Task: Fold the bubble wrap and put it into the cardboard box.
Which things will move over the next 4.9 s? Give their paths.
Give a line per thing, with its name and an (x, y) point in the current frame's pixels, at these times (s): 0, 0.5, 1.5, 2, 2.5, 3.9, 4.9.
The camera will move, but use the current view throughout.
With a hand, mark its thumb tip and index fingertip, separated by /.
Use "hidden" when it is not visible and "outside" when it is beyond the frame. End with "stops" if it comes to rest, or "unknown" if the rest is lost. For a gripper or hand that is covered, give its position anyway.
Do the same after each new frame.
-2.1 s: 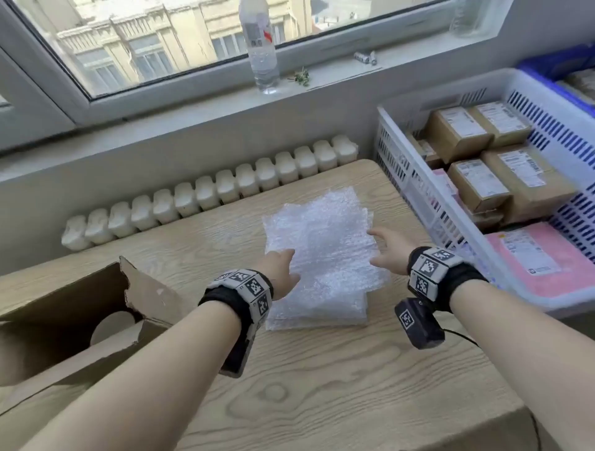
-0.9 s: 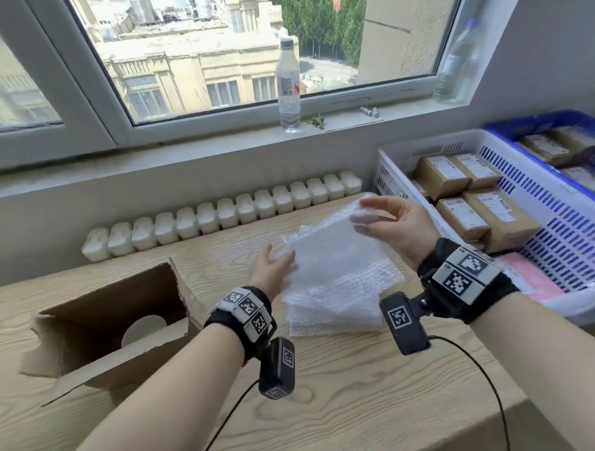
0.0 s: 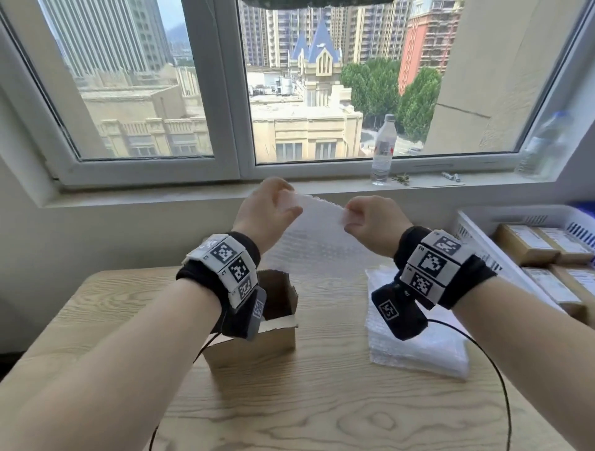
bubble wrap sheet: (314, 237) (300, 214) (289, 236) (288, 254) (270, 256) (259, 281) (270, 302)
left hand: (302, 205)/(291, 191) (272, 225)/(271, 222) (275, 215)/(275, 212) (249, 200)/(273, 223) (256, 233)/(253, 226) (246, 312)/(243, 314) (252, 352)/(250, 345)
right hand: (347, 218)/(346, 213) (328, 214)/(333, 201) (300, 214)/(301, 210) (304, 225)/(299, 221) (270, 243)/(269, 236) (259, 268)/(253, 261) (268, 322)/(269, 311)

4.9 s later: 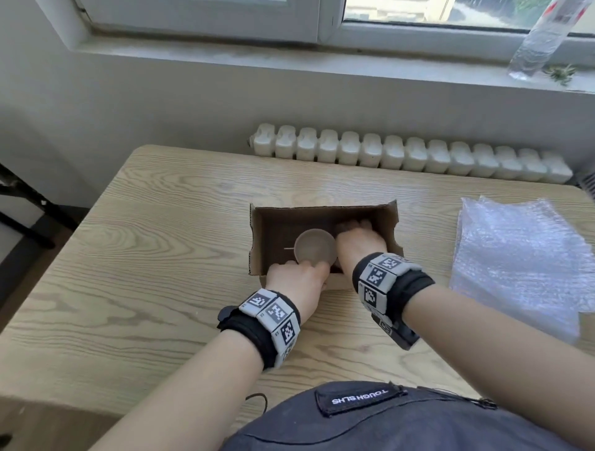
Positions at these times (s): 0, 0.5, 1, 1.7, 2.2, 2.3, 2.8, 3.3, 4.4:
bubble wrap sheet: (525, 253) (525, 253) (525, 253) (525, 253) (525, 253) (537, 258) (528, 222) (473, 179) (449, 95)
left hand: (324, 275)/(319, 265) (321, 267)/(319, 260) (323, 264)/(320, 256) (387, 238)/(389, 204) (491, 269)/(497, 249) (493, 269)/(497, 250) (532, 219)/(549, 165) (477, 95)/(480, 105) (394, 53)/(395, 58)
right hand: (342, 244)/(342, 230) (338, 261)/(345, 258) (335, 261)/(338, 261) (436, 234)/(418, 236) (493, 292)/(487, 283) (495, 293)/(493, 289) outside/(579, 199) outside (535, 99)/outside

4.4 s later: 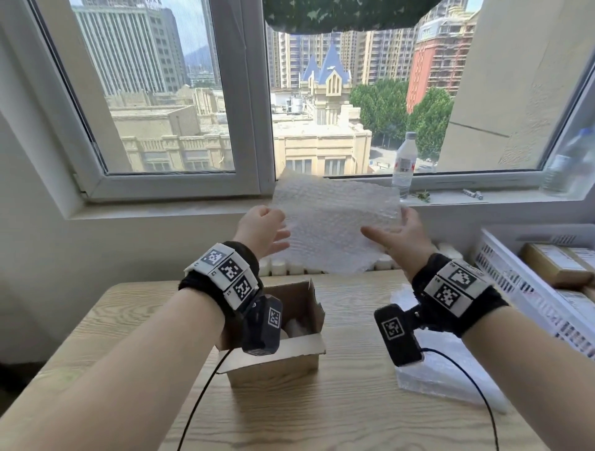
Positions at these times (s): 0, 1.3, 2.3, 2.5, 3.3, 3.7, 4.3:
bubble wrap sheet: (335, 223) (316, 249) (314, 252) (308, 254) (312, 256) (307, 260) (303, 242)
left hand: (282, 213)/(285, 214) (275, 239)/(271, 233) (279, 262)/(271, 241) (295, 254)/(292, 240) (289, 247)/(292, 223) (299, 252)/(295, 215) (297, 248)/(277, 239)
right hand: (359, 227)/(397, 204) (352, 237)/(357, 222) (340, 223)/(342, 216) (317, 226)/(333, 207) (330, 230)/(340, 227) (313, 255)/(316, 225) (308, 236)/(314, 230)

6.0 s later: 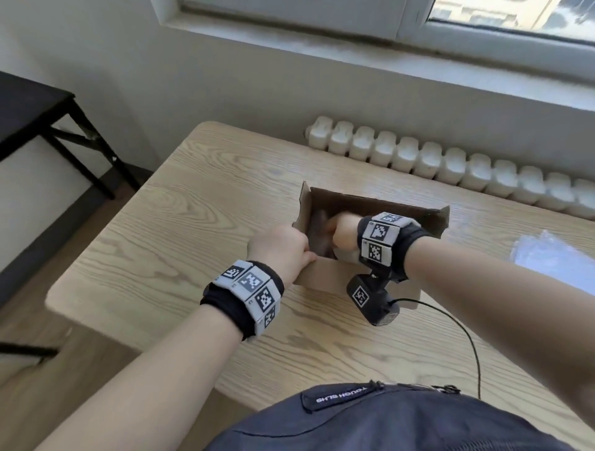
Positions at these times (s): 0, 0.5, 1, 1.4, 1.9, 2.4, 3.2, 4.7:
bubble wrap sheet: (558, 262) (558, 262) (558, 262) (558, 262) (558, 262) outside outside (569, 232)
left hand: (316, 247)/(306, 249) (314, 254)/(300, 251) (314, 249)/(302, 249) (324, 241)/(317, 229) (472, 274)/(477, 255) (524, 318)/(529, 305) (570, 148)/(526, 174) (536, 177)/(585, 166)
right hand: (333, 239)/(323, 230) (329, 247)/(329, 240) (339, 248)/(332, 244) (375, 244)/(359, 238) (500, 272)/(480, 267) (544, 353)/(529, 349) outside outside

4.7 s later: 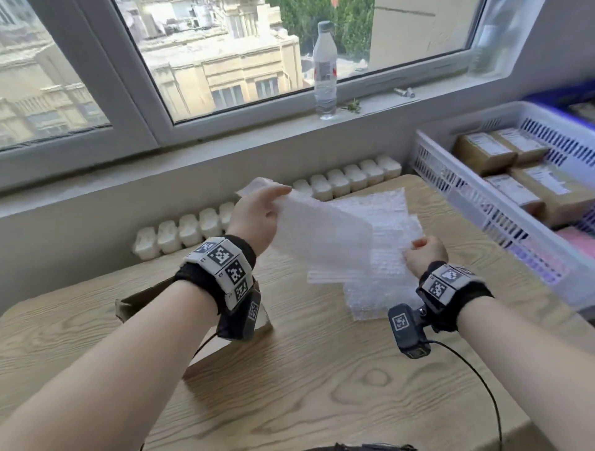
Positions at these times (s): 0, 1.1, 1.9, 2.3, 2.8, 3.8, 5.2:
bubble wrap sheet: (311, 228) (224, 215) (202, 226) (200, 220) (198, 244) (193, 320) (200, 316)
left hand: (267, 209)/(289, 186) (160, 196)/(160, 198) (127, 204)/(144, 217) (125, 218)/(139, 233) (140, 268)/(142, 253) (223, 321)/(200, 328) (245, 340)/(210, 353)
right hand: (402, 251)/(408, 247) (264, 157)/(280, 160) (243, 196)/(249, 194) (256, 211)/(246, 190) (248, 190)/(245, 194) (227, 316)/(226, 309) (211, 317)/(229, 326)

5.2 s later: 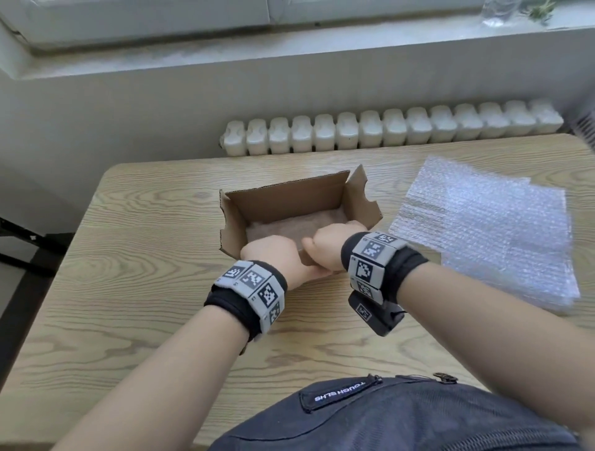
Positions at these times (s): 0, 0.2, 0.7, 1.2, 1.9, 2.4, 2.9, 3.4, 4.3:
bubble wrap sheet: (460, 209) (460, 209) (460, 209) (460, 209) (457, 213) (450, 205) (440, 203) (437, 203) (437, 97)
left hand: (337, 269)/(293, 268) (344, 272)/(300, 271) (378, 229)/(369, 209) (459, 253)/(459, 240) (446, 246)/(447, 231) (441, 241)/(442, 222) (436, 245)/(435, 227) (426, 243)/(426, 225) (365, 102)/(341, 88)
right hand: (306, 234)/(316, 248) (304, 234)/(319, 251) (413, 205)/(413, 199) (479, 262)/(496, 238) (472, 245)/(478, 241) (477, 230)/(475, 226) (455, 225)/(453, 228) (439, 223)/(441, 231) outside

